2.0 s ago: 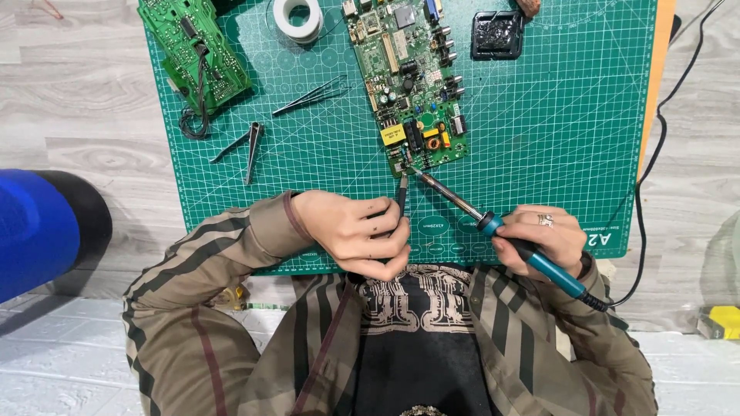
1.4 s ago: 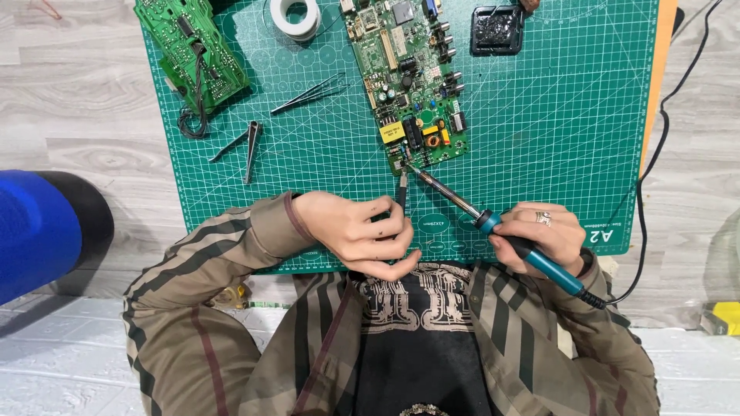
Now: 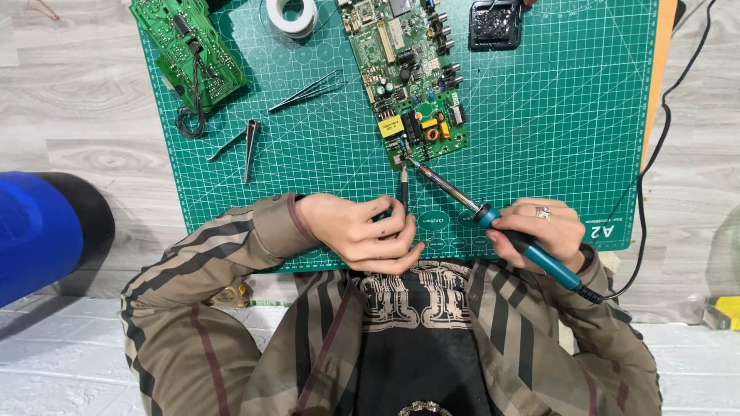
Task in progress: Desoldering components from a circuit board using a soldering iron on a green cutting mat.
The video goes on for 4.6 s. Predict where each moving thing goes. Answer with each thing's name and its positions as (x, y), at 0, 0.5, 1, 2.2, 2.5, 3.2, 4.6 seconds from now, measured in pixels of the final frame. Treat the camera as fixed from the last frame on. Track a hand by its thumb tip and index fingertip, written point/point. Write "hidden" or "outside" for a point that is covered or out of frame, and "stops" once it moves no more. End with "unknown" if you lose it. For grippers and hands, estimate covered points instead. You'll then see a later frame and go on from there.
left hand: (404, 240)/(421, 247) (405, 237)/(422, 242) (406, 235)/(423, 237) (410, 244)/(427, 236) (408, 240)/(425, 238) (405, 251)/(423, 244) (407, 225)/(430, 235)

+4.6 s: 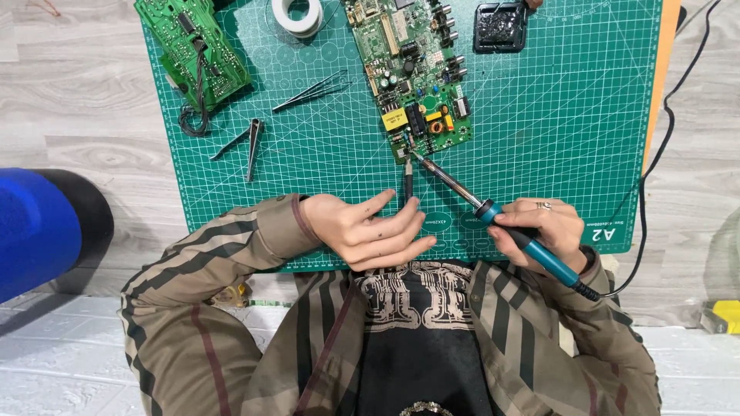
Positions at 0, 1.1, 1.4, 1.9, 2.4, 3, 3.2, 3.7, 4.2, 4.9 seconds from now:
left hand: (410, 225)/(433, 236) (415, 228)/(432, 237) (412, 224)/(425, 230) (408, 218)/(421, 228) (406, 232)/(421, 235) (408, 221)/(423, 230) (409, 220)/(424, 229) (409, 223)/(423, 231) (397, 227)/(416, 235) (406, 227)/(414, 235)

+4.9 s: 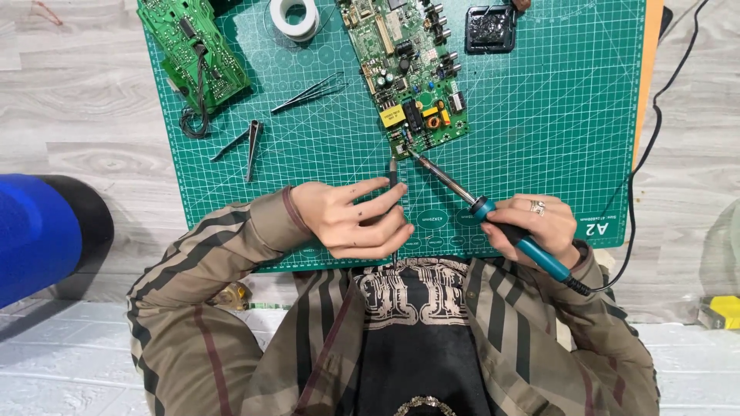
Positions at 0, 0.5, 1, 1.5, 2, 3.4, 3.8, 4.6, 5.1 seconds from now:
teal soldering iron: (493, 217) (490, 214) (477, 224) (482, 221) (481, 221) (471, 227) (473, 229) stops
black tweezers: (393, 181) (398, 171) (398, 171) (399, 171) (397, 168) (399, 165) (400, 167) (405, 171) (410, 174)
left hand: (402, 220)/(410, 229) (405, 212)/(416, 219) (408, 209)/(416, 217) (407, 213)/(417, 220) (407, 208)/(415, 213) (408, 207)/(416, 213) (402, 215)/(408, 215) (411, 209)/(419, 219) (405, 213)/(436, 226)
right hand: (485, 222)/(487, 218) (482, 224)/(485, 215) (465, 233)/(470, 227) (476, 227)/(479, 220) (476, 230)/(481, 220) (458, 235)/(464, 230) (460, 238)/(465, 233) (467, 232)/(472, 226) (468, 232)/(471, 226)

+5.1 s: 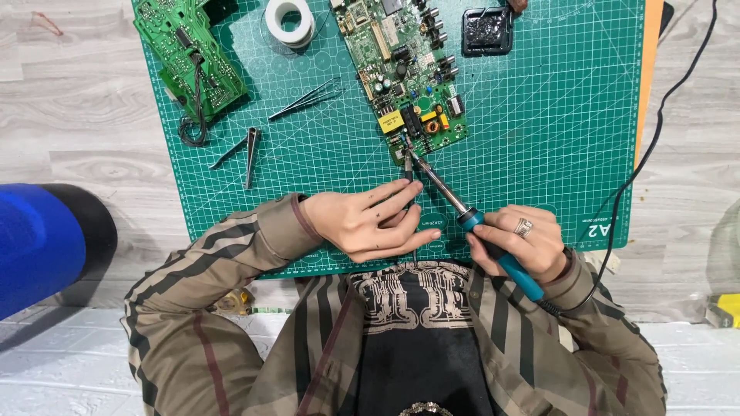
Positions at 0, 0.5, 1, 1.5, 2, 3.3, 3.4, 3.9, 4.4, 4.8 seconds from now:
black tweezers: (409, 178) (410, 180) (411, 184) (411, 184) (412, 184) (414, 195) (414, 195) (413, 191) (410, 183) (406, 181)
left hand: (406, 218)/(436, 230) (411, 219)/(441, 234) (412, 218)/(442, 237) (412, 217)/(441, 235) (410, 218)/(442, 239) (411, 211)/(443, 226) (413, 210)/(445, 225) (420, 224)/(452, 226) (414, 211)/(429, 219) (413, 217)/(425, 224)

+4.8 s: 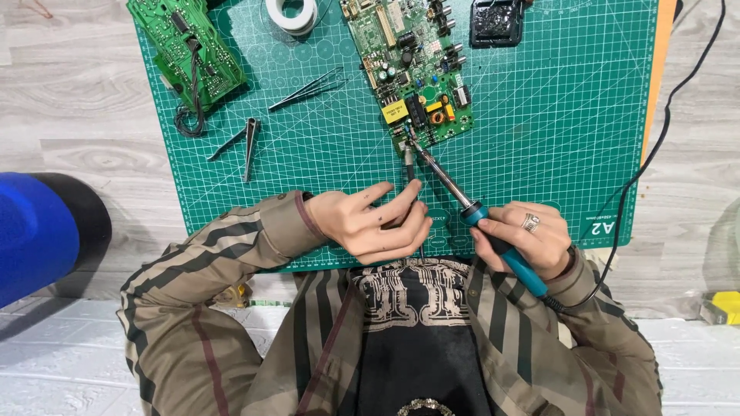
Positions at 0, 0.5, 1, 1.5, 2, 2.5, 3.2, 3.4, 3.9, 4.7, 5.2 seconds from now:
teal soldering iron: (483, 224) (604, 168) (606, 75) (606, 78) (602, 76) (601, 80) (595, 84) (596, 84) (530, 164) (538, 173) (588, 150)
black tweezers: (410, 177) (364, 149) (356, 151) (359, 165) (360, 164) (361, 164) (364, 162) (364, 161) (368, 167) (357, 123) (343, 115)
left hand: (417, 214)/(428, 221) (367, 151)/(368, 156) (378, 168)/(356, 142) (389, 185)/(359, 154) (388, 182)/(360, 154) (388, 181)/(361, 157) (391, 175)/(373, 150) (392, 174)/(374, 152) (391, 175)/(380, 158) (380, 130)/(361, 116) (356, 116)/(341, 100)
right hand: (476, 231)/(478, 225) (615, 165)/(616, 157) (617, 40)/(611, 62) (622, 44)/(619, 64) (609, 42)/(606, 65) (614, 45)/(614, 65) (606, 53)/(605, 71) (608, 53)/(605, 71) (530, 155)/(527, 165) (538, 158)/(535, 164) (610, 135)/(596, 131)

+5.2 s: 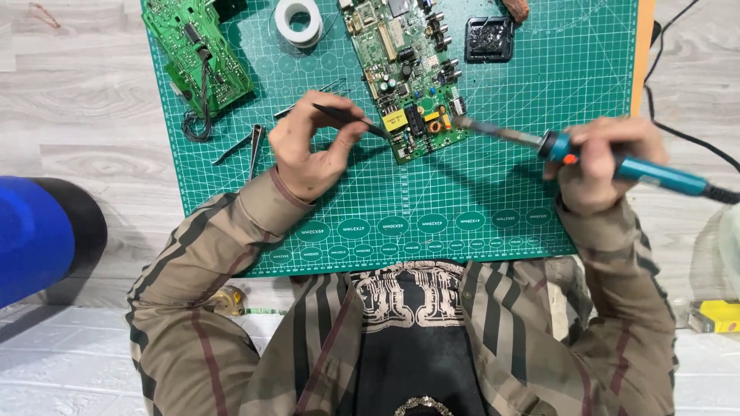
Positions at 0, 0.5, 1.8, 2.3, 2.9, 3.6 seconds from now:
teal soldering iron: (578, 155) (516, 196) (505, 205) (502, 208) (540, 152) (582, 47)
black tweezers: (350, 119) (369, 134) (364, 126) (358, 113) stops
left hand: (362, 121)/(348, 105) (382, 142)/(368, 124) (371, 121)/(362, 114) (362, 107)/(353, 95) (358, 102)/(351, 80) (360, 106)/(352, 84)
right hand: (598, 141)/(584, 138) (513, 193)/(510, 185) (497, 198)/(499, 199) (494, 205)/(494, 200) (527, 163)/(542, 147) (583, 62)/(612, 54)

